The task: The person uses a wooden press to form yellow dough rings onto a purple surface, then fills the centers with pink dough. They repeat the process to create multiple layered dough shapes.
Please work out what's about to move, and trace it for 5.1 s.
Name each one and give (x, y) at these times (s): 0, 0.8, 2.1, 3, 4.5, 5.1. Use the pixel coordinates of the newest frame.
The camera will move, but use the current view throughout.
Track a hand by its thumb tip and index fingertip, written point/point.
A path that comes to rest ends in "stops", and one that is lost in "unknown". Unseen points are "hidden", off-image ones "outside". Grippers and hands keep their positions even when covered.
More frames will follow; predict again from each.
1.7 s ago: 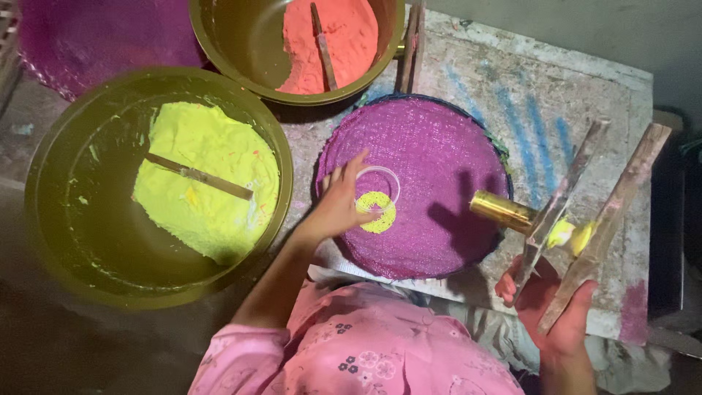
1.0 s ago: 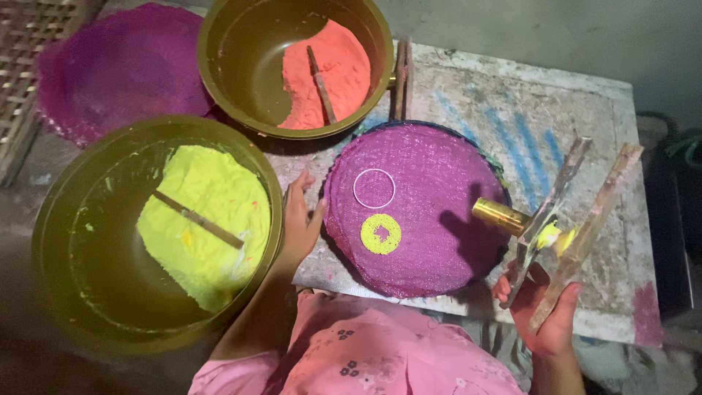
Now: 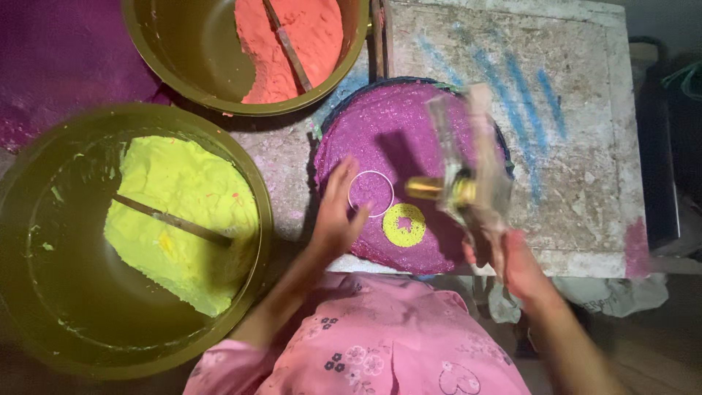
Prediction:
wooden dough press with brass barrel: (469, 191) (371, 184) (525, 184) (357, 319) (50, 274) (48, 275)
white plastic ring: (371, 194) hidden (370, 191) (354, 127) stops
narrow wooden spatula: (173, 221) (173, 221) (173, 221) (173, 221) (174, 204) (258, 229)
left hand: (371, 201)/(356, 160) (285, 134)/(311, 144) (377, 214)/(361, 150) (347, 342)/(363, 300) (88, 273)/(38, 268) (77, 269)/(35, 265)
right hand: (515, 227)/(461, 222) (408, 191)/(413, 208) (567, 223)/(502, 224) (422, 312)/(385, 252) (191, 189)/(186, 183) (264, 232)/(251, 226)

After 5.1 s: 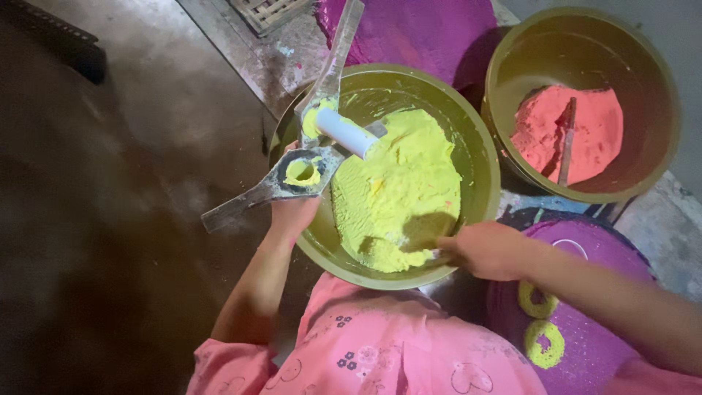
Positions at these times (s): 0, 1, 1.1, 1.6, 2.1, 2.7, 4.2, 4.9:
wooden dough press with brass barrel: (310, 156) (338, 163) (335, 166) (343, 172) (375, 189) (366, 179) (319, 105) (411, 199)
narrow wooden spatula: (428, 252) (405, 210) (403, 223) (456, 235) (391, 208) (394, 204) (369, 169) hidden
left hand: (327, 169)/(312, 143) (345, 176)/(335, 139) (344, 175)/(333, 140) (357, 183)/(343, 144) (385, 218)/(389, 174) (375, 197)/(373, 155) (333, 125)/(313, 86) (394, 229)/(401, 201)
right hand: (450, 265)/(436, 249) (427, 223)/(414, 208) (419, 237)/(408, 225) (493, 245)/(472, 235) (415, 228)/(402, 204) (431, 223)/(420, 202) (393, 193)/(379, 164) (493, 196)/(529, 79)

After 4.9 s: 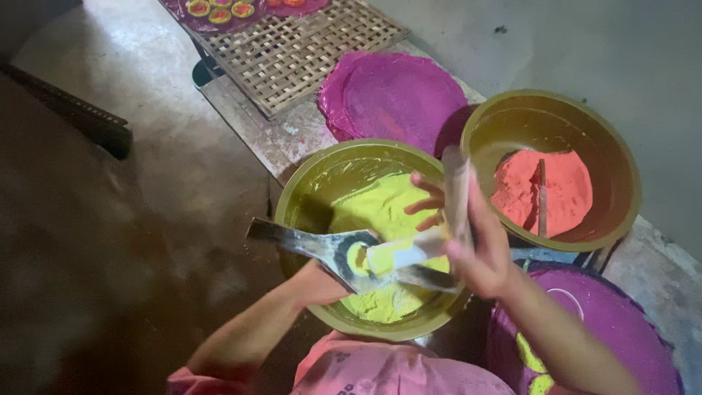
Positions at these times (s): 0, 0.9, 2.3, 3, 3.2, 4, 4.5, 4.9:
wooden dough press with brass barrel: (389, 255) (540, 315) outside (617, 392) (605, 379) (589, 349) (595, 386) outside
white plastic ring: (564, 307) (564, 307) (537, 361) (558, 362) (558, 362) (558, 362) (558, 362) (545, 361)
round purple mesh tray with dark rim: (581, 342) (581, 342) (593, 387) (606, 387) stops
left hand: (381, 284)/(386, 258) (485, 333)/(494, 281) (517, 384)/(536, 352) (558, 299)/(581, 279) (540, 277)/(559, 267) (543, 250)/(558, 257) (543, 283)/(576, 294) (519, 384)/(555, 328)
right hand: (446, 248)/(457, 162) outside/(520, 370) outside outside outside (623, 393)/outside outside outside

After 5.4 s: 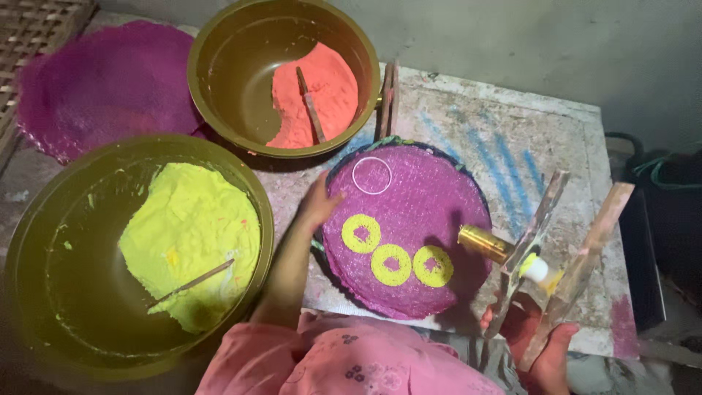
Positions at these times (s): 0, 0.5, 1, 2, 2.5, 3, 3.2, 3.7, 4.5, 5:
wooden dough press with brass barrel: (534, 269) (506, 251) (487, 250) (504, 265) (465, 254) (404, 226) (384, 219) (388, 208) (478, 224) (531, 259)
white plastic ring: (372, 176) (343, 209) (350, 231) (374, 238) (374, 238) (371, 239) (371, 239) (371, 239) (372, 235) (379, 192)
round purple mesh tray with dark rim: (404, 228) (399, 226) (399, 226) (420, 221) stops
left hand: (351, 191)/(335, 161) (337, 247)/(332, 220) (349, 261)/(353, 250) (357, 267)/(338, 236) (378, 259)/(381, 236) (319, 160)/(346, 164) (304, 163)/(324, 170) (325, 155)/(338, 164) (376, 254)/(368, 198) (382, 203)/(365, 152)
right hand: (579, 330)/(502, 290) (549, 307)/(484, 274) (532, 302)/(469, 275) (547, 319)/(485, 291) (511, 296)/(456, 287) (447, 229)/(440, 269) (417, 226)/(425, 263) (422, 224)/(427, 230) (525, 252)/(486, 271) (570, 313)/(506, 285)

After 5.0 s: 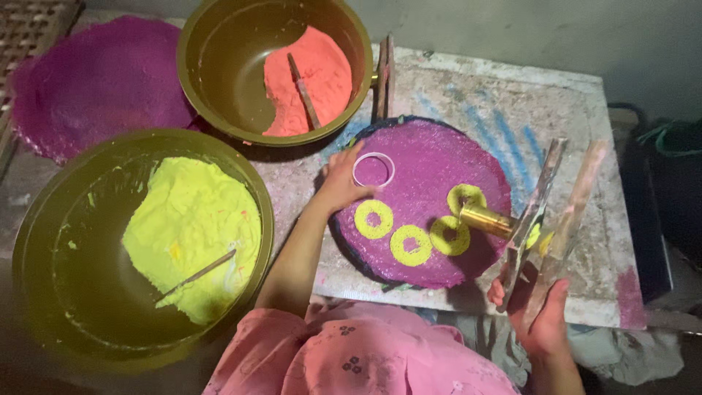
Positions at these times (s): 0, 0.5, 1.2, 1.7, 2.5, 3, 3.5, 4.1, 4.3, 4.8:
wooden dough press with brass barrel: (534, 234) (530, 234) (450, 220) (372, 192) (366, 183) (441, 198) (546, 245) (412, 301) (357, 320) (185, 311)
white plastic ring: (374, 170) (361, 204) (361, 204) (361, 204) (361, 204) (361, 204) (394, 203) (414, 201) stops
left hand: (381, 185)/(361, 135) (346, 220)/(329, 195) (371, 219)/(363, 186) (285, 140)/(306, 154) (285, 137)/(302, 151) (364, 206)/(353, 165) (383, 230)/(380, 170) (409, 353)/(446, 299) (349, 355)/(364, 325) (101, 347)/(124, 312)
right hand: (575, 285)/(509, 261) (569, 279)/(505, 261) (488, 245)/(457, 269) (408, 190)/(420, 211) (395, 192)/(404, 200) (478, 211)/(474, 238) (572, 286)/(514, 282) (447, 335)/(471, 296) (417, 332)/(406, 264) (301, 302)/(309, 269)

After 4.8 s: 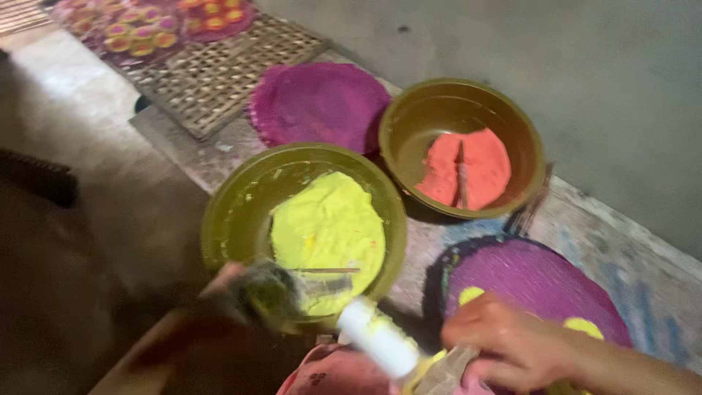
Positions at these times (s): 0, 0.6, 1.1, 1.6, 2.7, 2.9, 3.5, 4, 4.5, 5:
wooden dough press with brass barrel: (346, 324) (231, 227) (230, 236) (233, 228) (295, 228) (289, 232) (260, 196) (245, 189) (293, 255) (320, 289)
narrow wooden spatula: (320, 270) (297, 267) (293, 245) (351, 292) (301, 241) (322, 246) (322, 212) (314, 244) stops
left hand: (270, 310)/(292, 292) (250, 253)/(249, 241) (253, 252)/(232, 230) (253, 244)/(239, 225) (303, 249)/(294, 215) (290, 245)/(280, 217) (274, 215)/(250, 183) (259, 223)/(261, 206) (297, 284)/(297, 260) (333, 316)/(340, 277)
right hand: (460, 385)/(461, 355) (322, 279)/(311, 264) (313, 252)/(309, 250) (374, 292)/(353, 286) (333, 251)/(325, 239) (354, 260)/(344, 247) (341, 238)/(331, 215) (338, 244)/(329, 217) (324, 243)/(321, 165) (342, 318)/(351, 235)

